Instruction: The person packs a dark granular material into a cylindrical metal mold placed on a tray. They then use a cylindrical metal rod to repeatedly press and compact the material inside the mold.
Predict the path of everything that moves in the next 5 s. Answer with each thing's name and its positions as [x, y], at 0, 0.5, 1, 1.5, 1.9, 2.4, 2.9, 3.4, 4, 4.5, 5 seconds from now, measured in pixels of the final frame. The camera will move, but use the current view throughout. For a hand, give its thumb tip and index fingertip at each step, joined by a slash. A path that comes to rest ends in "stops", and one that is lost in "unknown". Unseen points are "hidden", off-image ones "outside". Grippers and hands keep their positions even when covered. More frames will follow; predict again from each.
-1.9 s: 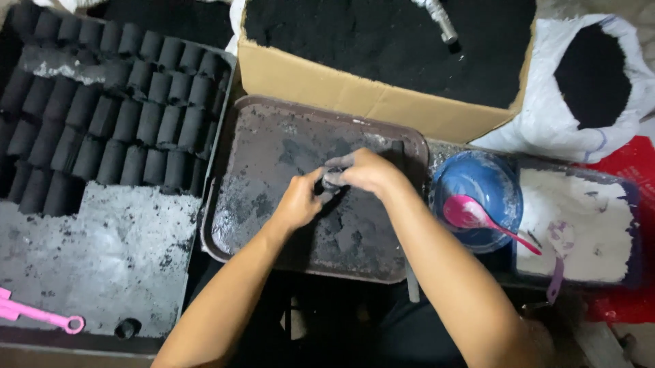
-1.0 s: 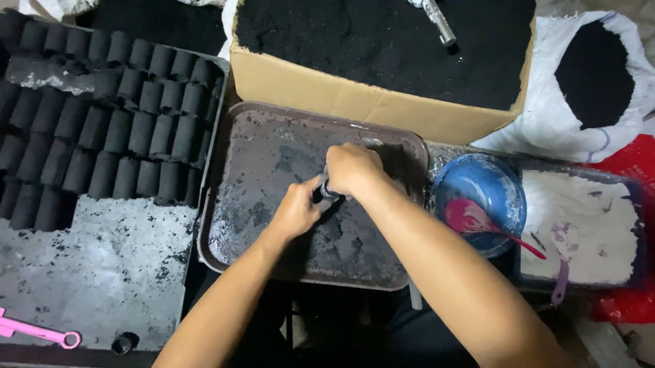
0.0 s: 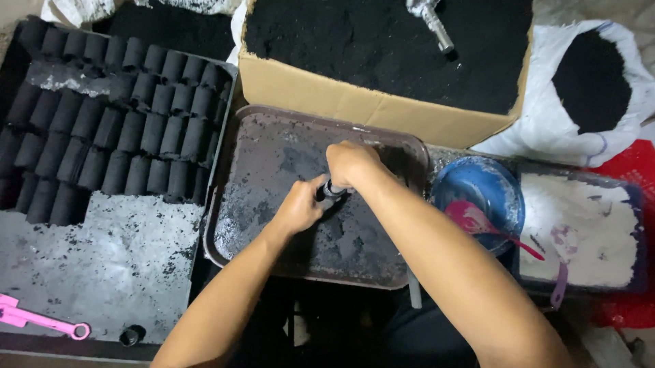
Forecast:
right hand: [344, 182]/[343, 176] [348, 186]/[343, 184] [338, 174]/[337, 177] [370, 182]/[376, 175] [346, 218]/[345, 200] [325, 260]/[317, 255] [331, 261]/[325, 243] [353, 276]/[329, 274] [339, 274]/[325, 273] [361, 261]/[341, 258] [349, 239]/[343, 241]

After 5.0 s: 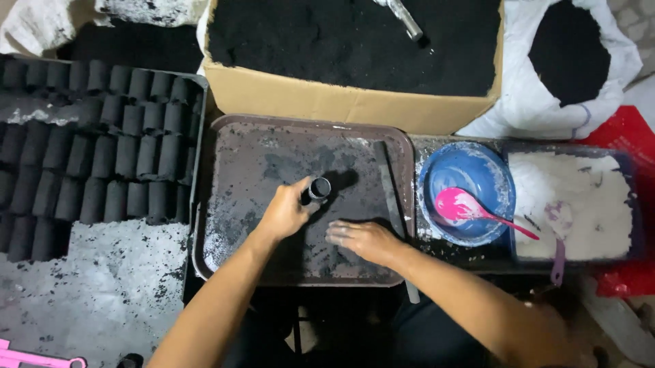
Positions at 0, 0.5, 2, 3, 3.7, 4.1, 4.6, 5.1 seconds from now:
right hand: [339, 240]/[334, 243] [332, 180]/[329, 169] [352, 197]/[352, 181] [349, 287]/[337, 277] [349, 263]/[343, 237] [307, 282]/[292, 256] [333, 283]/[314, 281] [345, 276]/[338, 277]

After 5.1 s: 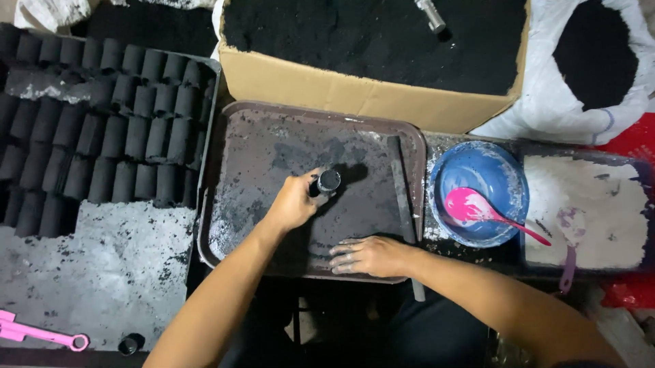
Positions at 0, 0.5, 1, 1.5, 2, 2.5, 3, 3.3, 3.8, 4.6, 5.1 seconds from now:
left hand: [320, 199]/[334, 178] [321, 196]/[335, 176] [317, 199]/[335, 178] [313, 200]/[333, 181] [310, 202]/[329, 186] [310, 203]/[328, 186] [308, 200]/[327, 176] [308, 200]/[328, 177] [311, 205]/[325, 178] [334, 198]/[327, 175] [346, 188]/[340, 184]
right hand: [350, 271]/[343, 272] [326, 269]/[305, 260] [347, 263]/[338, 264] [353, 203]/[350, 200] [325, 182]/[312, 179] [324, 159]/[328, 149] [313, 180]/[320, 166] [316, 186]/[324, 164] [322, 185]/[334, 166] [373, 223]/[366, 212] [398, 249]/[387, 245]

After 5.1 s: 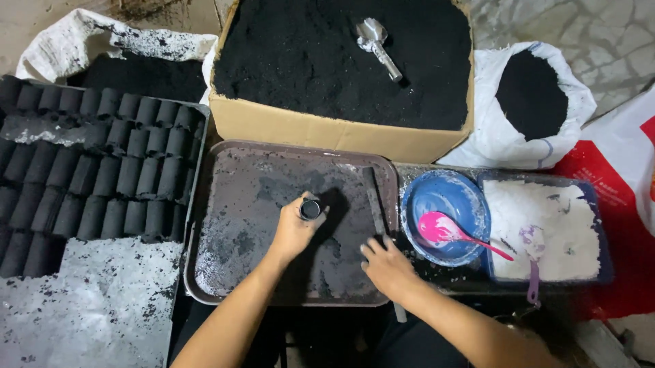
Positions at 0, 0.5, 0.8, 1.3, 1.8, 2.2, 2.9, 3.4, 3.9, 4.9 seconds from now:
long gray metal rod: [384, 240] [381, 245] [366, 240] [374, 180] [400, 195] [358, 179] [335, 142] [336, 130] [335, 131] [344, 148]
left hand: [325, 214]/[320, 210] [326, 210]/[320, 216] [323, 214]/[321, 215] [325, 215]/[320, 215] [326, 212]/[322, 212] [324, 211]/[320, 214] [323, 210]/[318, 211] [327, 198]/[318, 208] [322, 198]/[315, 208] [325, 212]/[317, 210]
right hand: [377, 270]/[366, 267] [393, 283]/[376, 282] [373, 262]/[361, 251] [355, 168]/[357, 195] [412, 166]/[404, 216] [354, 153]/[353, 204] [322, 125]/[327, 173] [314, 125]/[319, 149] [311, 136]/[319, 130] [310, 139]/[323, 184]

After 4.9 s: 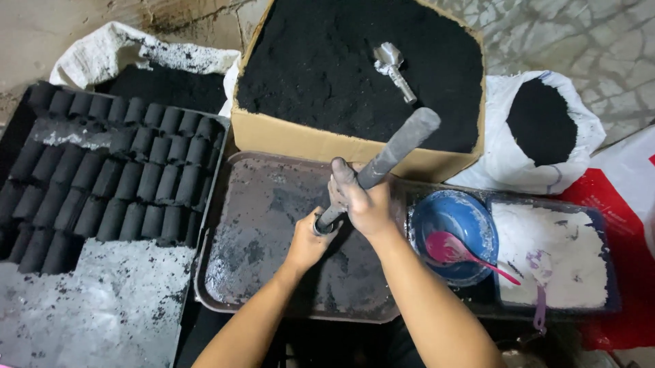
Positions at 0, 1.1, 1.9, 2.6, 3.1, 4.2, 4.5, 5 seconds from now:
long gray metal rod: [372, 174] [387, 174] [384, 189] [370, 191] [406, 200] [397, 233] [395, 203] [387, 164]
right hand: [333, 160]/[343, 202] [339, 163]/[349, 205] [340, 175]/[340, 204] [323, 183]/[322, 206] [348, 176]/[348, 220] [350, 200]/[342, 217] [352, 184]/[348, 194] [342, 163]/[335, 159]

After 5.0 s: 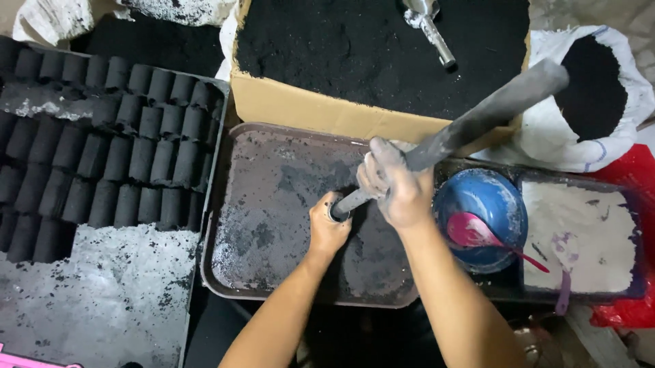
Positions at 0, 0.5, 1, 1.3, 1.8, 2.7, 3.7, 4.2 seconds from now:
long gray metal rod: [432, 151] [427, 239] [458, 285] [448, 256] [439, 165] [480, 248] [444, 223] [414, 155]
left hand: [347, 209]/[345, 207] [345, 214]/[346, 209] [344, 216]/[335, 220] [345, 212]/[344, 213] stops
right hand: [373, 148]/[365, 144] [374, 200]/[368, 213] [423, 241]/[415, 272] [398, 214]/[405, 216] [380, 152]/[379, 182] [453, 208]/[436, 243] [382, 191]/[385, 195] [353, 162]/[354, 178]

